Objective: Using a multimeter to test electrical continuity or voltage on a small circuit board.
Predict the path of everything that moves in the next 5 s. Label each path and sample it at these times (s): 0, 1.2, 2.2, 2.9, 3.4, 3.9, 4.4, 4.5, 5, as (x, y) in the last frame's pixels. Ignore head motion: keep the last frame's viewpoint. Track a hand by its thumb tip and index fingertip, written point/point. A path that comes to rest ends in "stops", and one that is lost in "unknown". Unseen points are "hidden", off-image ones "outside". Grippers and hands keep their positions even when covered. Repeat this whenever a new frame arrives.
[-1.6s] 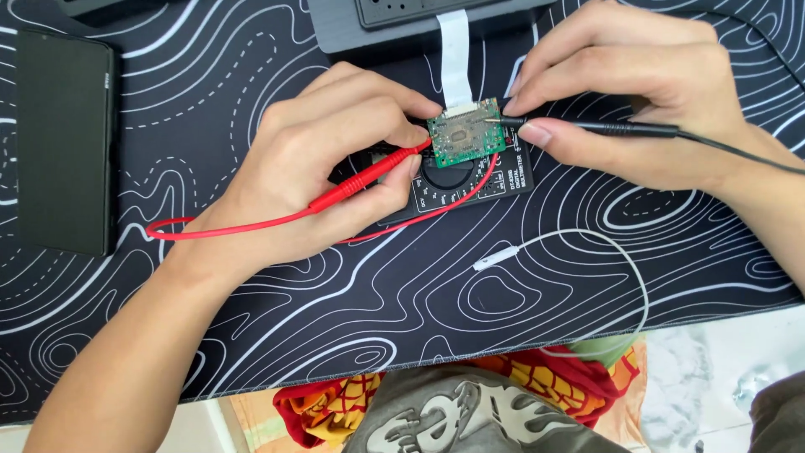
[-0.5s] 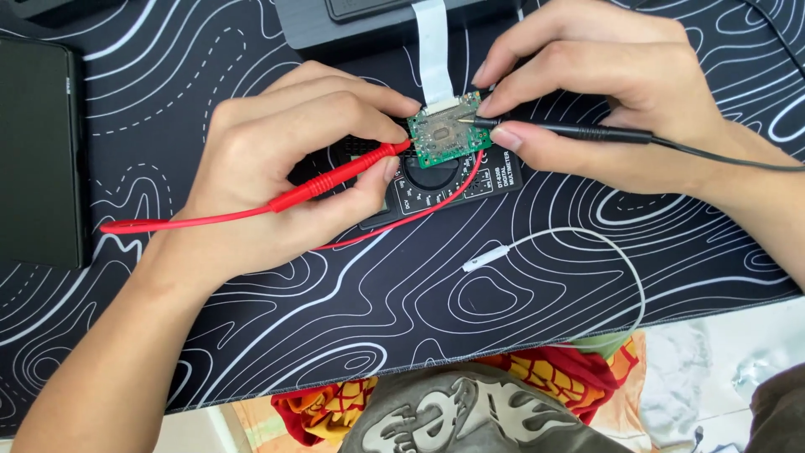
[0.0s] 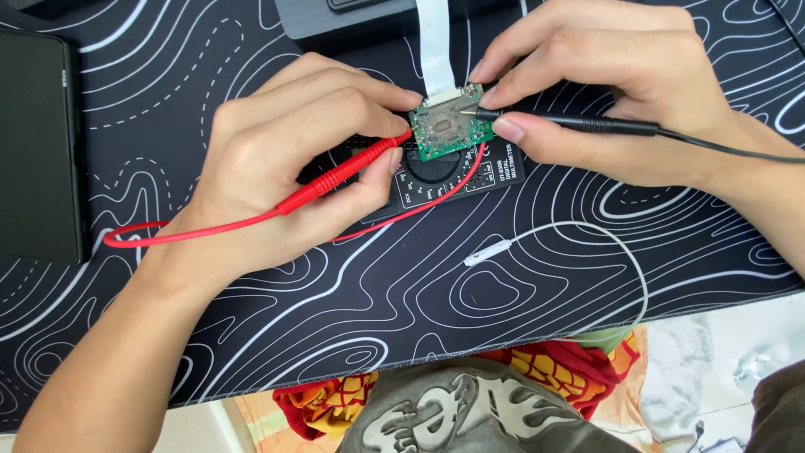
black multimeter probe: (570, 122) (586, 112) (596, 113) (595, 107) (590, 114) (574, 114) (595, 107) (600, 100) (568, 112)
right hand: (494, 121)/(494, 106) (511, 114)/(507, 100) (519, 114)/(518, 103) (517, 110)/(518, 97) (509, 117)/(509, 100) (496, 121)/(491, 97) (509, 110)/(514, 92) (514, 110)/(518, 87) (508, 122)/(501, 104)

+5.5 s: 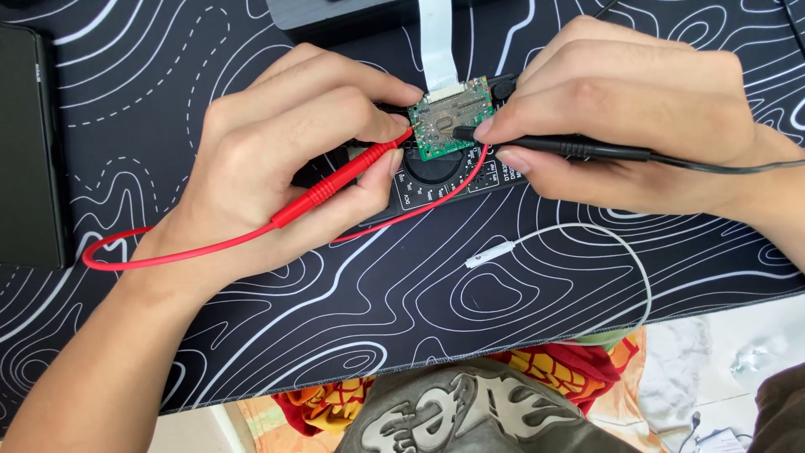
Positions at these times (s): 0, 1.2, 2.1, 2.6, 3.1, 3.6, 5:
black multimeter probe: (556, 145) (540, 157) (546, 181) (549, 167) (547, 171) (538, 193) (547, 162)
right hand: (500, 149)/(487, 131) (491, 161)/(476, 142) (503, 180)/(486, 166) (516, 176)/(478, 170) (512, 170)/(473, 155) (506, 170)/(471, 153) (516, 167)/(475, 145)

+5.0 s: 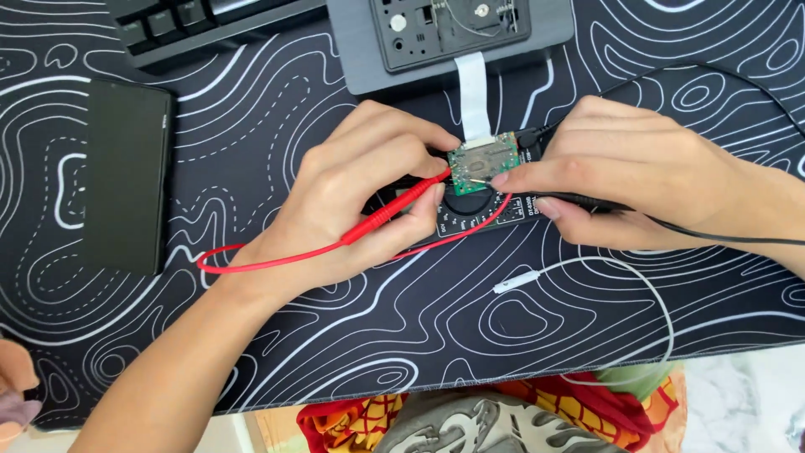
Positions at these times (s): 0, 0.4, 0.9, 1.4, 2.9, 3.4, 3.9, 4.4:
red multimeter probe: (392, 209) (393, 206) (393, 206) (393, 205) (394, 199) (394, 193) (405, 195) (410, 197)
black multimeter probe: (566, 198) (553, 219) (560, 207) (559, 216) (602, 138) stops
left hand: (441, 179)/(434, 183) (438, 179)/(427, 185) (437, 180)/(425, 186) (438, 179)/(428, 183) (444, 184)/(446, 187) (447, 189)/(454, 177) (456, 191)/(473, 172) (460, 190)/(479, 164)
right hand: (539, 201)/(504, 182) (530, 215)/(497, 193) (536, 211)/(500, 191) (528, 206)/(498, 188) (559, 141)/(545, 136) (555, 150)/(535, 140) stops

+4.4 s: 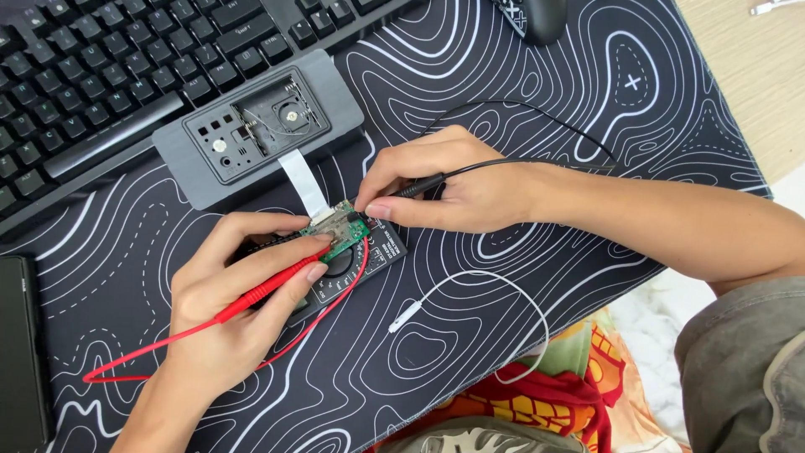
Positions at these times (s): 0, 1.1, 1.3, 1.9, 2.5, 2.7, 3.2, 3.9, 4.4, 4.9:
black multimeter probe: (404, 194) (405, 194) (409, 186) (409, 202) (407, 202) (407, 198) (405, 199) (403, 207) stops
right hand: (374, 212)/(359, 207) (368, 203)/(363, 205) (373, 196)/(370, 197) (369, 215)/(367, 207) (359, 222)/(352, 213) (359, 220)/(354, 211) (360, 221)/(354, 213) (365, 226)/(349, 215) stops

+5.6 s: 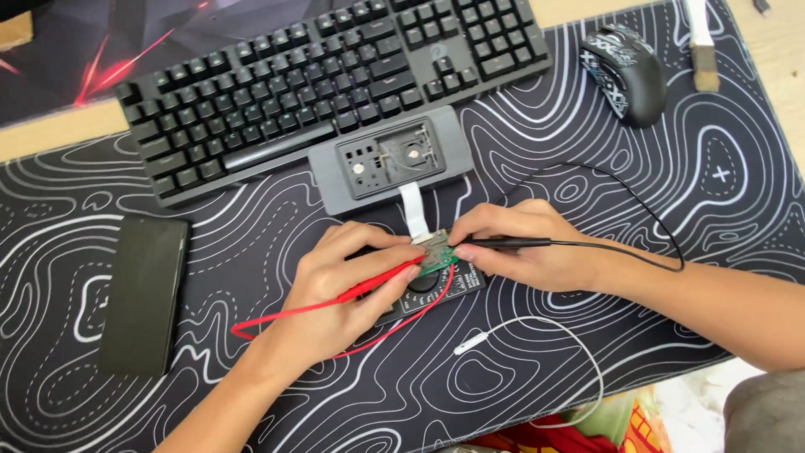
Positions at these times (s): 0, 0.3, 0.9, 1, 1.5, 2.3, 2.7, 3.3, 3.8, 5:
red multimeter probe: (379, 279) (373, 279) (374, 274) (372, 271) (364, 273) stops

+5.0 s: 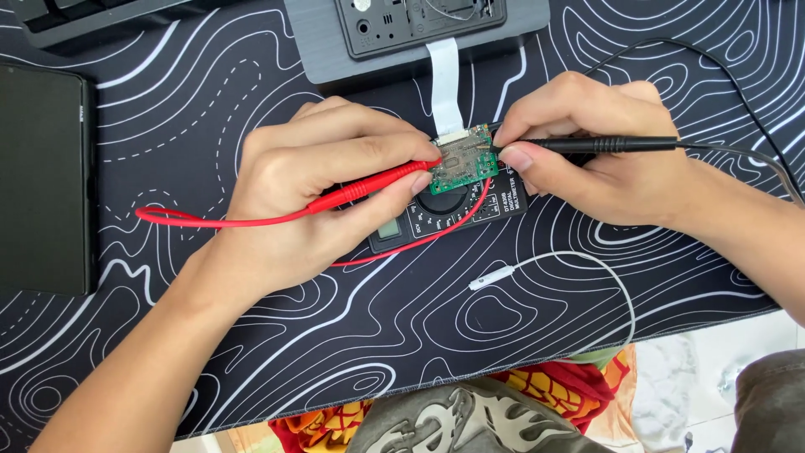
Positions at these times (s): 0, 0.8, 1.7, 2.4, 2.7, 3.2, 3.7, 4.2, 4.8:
black multimeter probe: (586, 145) (584, 145) (576, 140) (583, 143) (569, 150) (568, 148) (571, 140) (563, 136) (567, 115)
right hand: (509, 152)/(509, 137) (506, 149)/(507, 137) (507, 149)/(502, 135) (506, 154)/(503, 136) (498, 161)/(488, 146) (499, 156)/(488, 143) (499, 153)/(495, 135) (497, 151)/(490, 138) (496, 142)/(496, 129)

